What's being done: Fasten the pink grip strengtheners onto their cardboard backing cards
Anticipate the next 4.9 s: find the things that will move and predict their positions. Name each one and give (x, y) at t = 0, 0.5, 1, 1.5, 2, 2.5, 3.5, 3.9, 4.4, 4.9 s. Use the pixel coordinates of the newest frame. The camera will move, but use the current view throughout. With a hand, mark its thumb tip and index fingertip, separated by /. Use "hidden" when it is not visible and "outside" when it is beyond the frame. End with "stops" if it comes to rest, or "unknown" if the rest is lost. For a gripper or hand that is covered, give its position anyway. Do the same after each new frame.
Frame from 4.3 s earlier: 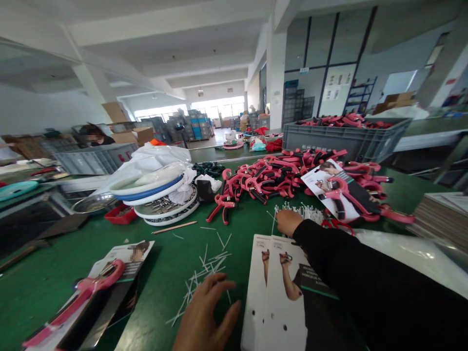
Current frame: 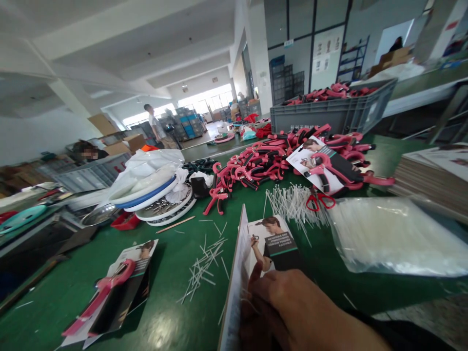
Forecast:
printed cardboard backing card: (235, 288) (274, 286) (272, 282) (263, 275) (249, 266) (250, 264) (246, 265) stops
white zip tie: hidden hidden (269, 276) (277, 302) (264, 283) (256, 269) (248, 274) stops
white zip tie: hidden hidden hidden hidden hidden hidden (256, 240) (256, 249) (266, 288) (256, 290)

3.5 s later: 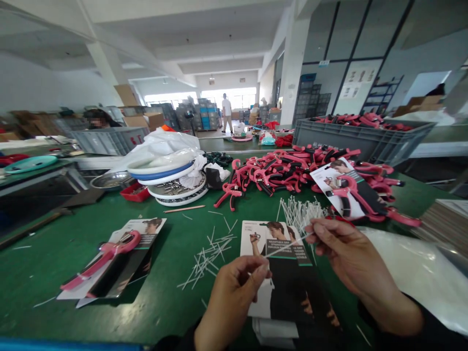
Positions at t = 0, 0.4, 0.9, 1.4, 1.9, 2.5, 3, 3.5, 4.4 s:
printed cardboard backing card: (272, 268) (272, 268) (272, 268) (272, 268) (271, 269) (287, 279) (292, 276) (291, 272) (295, 257)
white zip tie: (271, 279) (271, 279) (271, 279) (271, 279) (276, 278) (298, 279) (291, 246) (285, 243) (310, 260)
white zip tie: (287, 246) (290, 256) (288, 297) (281, 298) (306, 284) (335, 299) (342, 288) (334, 288) (319, 288)
left hand: (268, 265)/(267, 260) (259, 260)/(260, 268) (262, 287)/(265, 280) (250, 278)/(251, 270) (258, 298)/(246, 300) (273, 303)/(270, 308) (309, 303)/(302, 304) (283, 293)/(279, 287) (314, 292)/(307, 296)
right hand: (317, 227)/(315, 222) (319, 237)/(317, 231) (311, 300)/(309, 311) (285, 314)/(294, 323) (283, 291)/(283, 295) (306, 304)/(307, 308) (320, 300)/(321, 307) (315, 325)/(297, 297) (327, 295)/(317, 280)

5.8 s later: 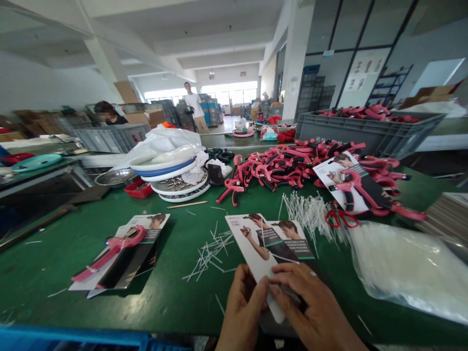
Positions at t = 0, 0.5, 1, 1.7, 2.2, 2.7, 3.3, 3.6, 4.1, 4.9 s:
printed cardboard backing card: (265, 261) (274, 257) (283, 255) (284, 260) stops
white zip tie: (278, 256) (282, 255) (289, 262) (292, 269) (292, 269) (292, 269) (292, 269) (292, 269) (289, 257) (284, 241)
white zip tie: hidden (282, 279) (247, 257) (253, 268) stops
pink and black grip strengthener: hidden hidden hidden hidden (266, 173) (279, 197) (282, 248) (281, 252) stops
left hand: (265, 275)/(263, 268) (267, 268)/(263, 270) (254, 262)/(253, 247) (284, 272)/(299, 275) unknown
right hand: (279, 291)/(270, 283) (295, 260)/(289, 262) (303, 245)/(290, 245) (282, 203)/(283, 201) (259, 168)/(260, 165) (281, 192)/(282, 189) (291, 245)/(281, 229) (296, 261)/(283, 249) (288, 257)/(286, 260) (285, 242)/(285, 253)

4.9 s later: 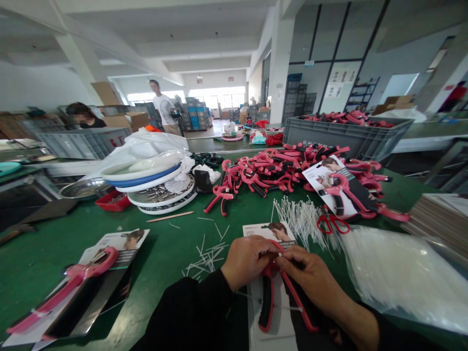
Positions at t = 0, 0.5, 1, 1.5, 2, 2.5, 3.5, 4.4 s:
printed cardboard backing card: (281, 285) (281, 285) (281, 285) (277, 293) (276, 290) (278, 294) stops
white zip tie: (276, 254) (272, 254) (274, 262) (276, 269) (278, 277) hidden hidden hidden
white zip tie: (247, 296) (247, 296) hidden hidden hidden hidden (245, 313) (244, 322)
pink and black grip strengthener: (277, 271) (277, 271) (277, 274) (280, 284) (275, 278) (280, 281) (281, 282) (282, 286)
left hand: (271, 254)/(281, 255) (268, 256)/(278, 255) (275, 256)/(278, 257) (275, 269)/(281, 279) (278, 285)/(273, 266) (289, 285)/(274, 270) (283, 273)/(276, 265) (244, 281)/(245, 277)
right hand: (278, 259)/(279, 270) (273, 257)/(280, 275) (276, 263)/(273, 257) (277, 273)/(272, 273) (289, 288)/(276, 293) (292, 300)/(290, 315) (296, 310)/(295, 320) (326, 336)/(310, 334)

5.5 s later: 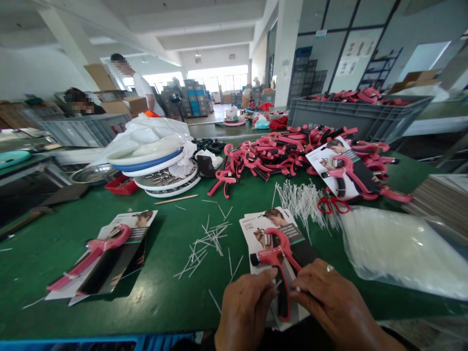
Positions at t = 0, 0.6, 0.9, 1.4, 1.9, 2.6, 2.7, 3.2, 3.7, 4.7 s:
white zip tie: (278, 283) (291, 283) (294, 286) hidden hidden hidden hidden hidden hidden hidden
pink and black grip strengthener: (281, 257) (282, 258) (281, 258) (280, 257) (281, 256) (287, 256) (286, 255) (288, 254) stops
left hand: (271, 291)/(278, 276) (280, 293)/(290, 288) (282, 293)/(290, 288) (284, 293)/(294, 285) (286, 290)/(290, 291) (293, 305)/(307, 281) (301, 304)/(307, 289) (287, 296)/(293, 295) (289, 299)/(293, 301) (295, 296)/(296, 289)
right hand: (292, 290)/(295, 294) (293, 288)/(294, 296) (292, 288)/(295, 297) (290, 292)/(294, 294) (287, 308)/(292, 291) (312, 289)/(317, 309) (309, 288)/(317, 309) (319, 299)/(313, 309) (318, 302)/(307, 310) (315, 308)/(312, 312)

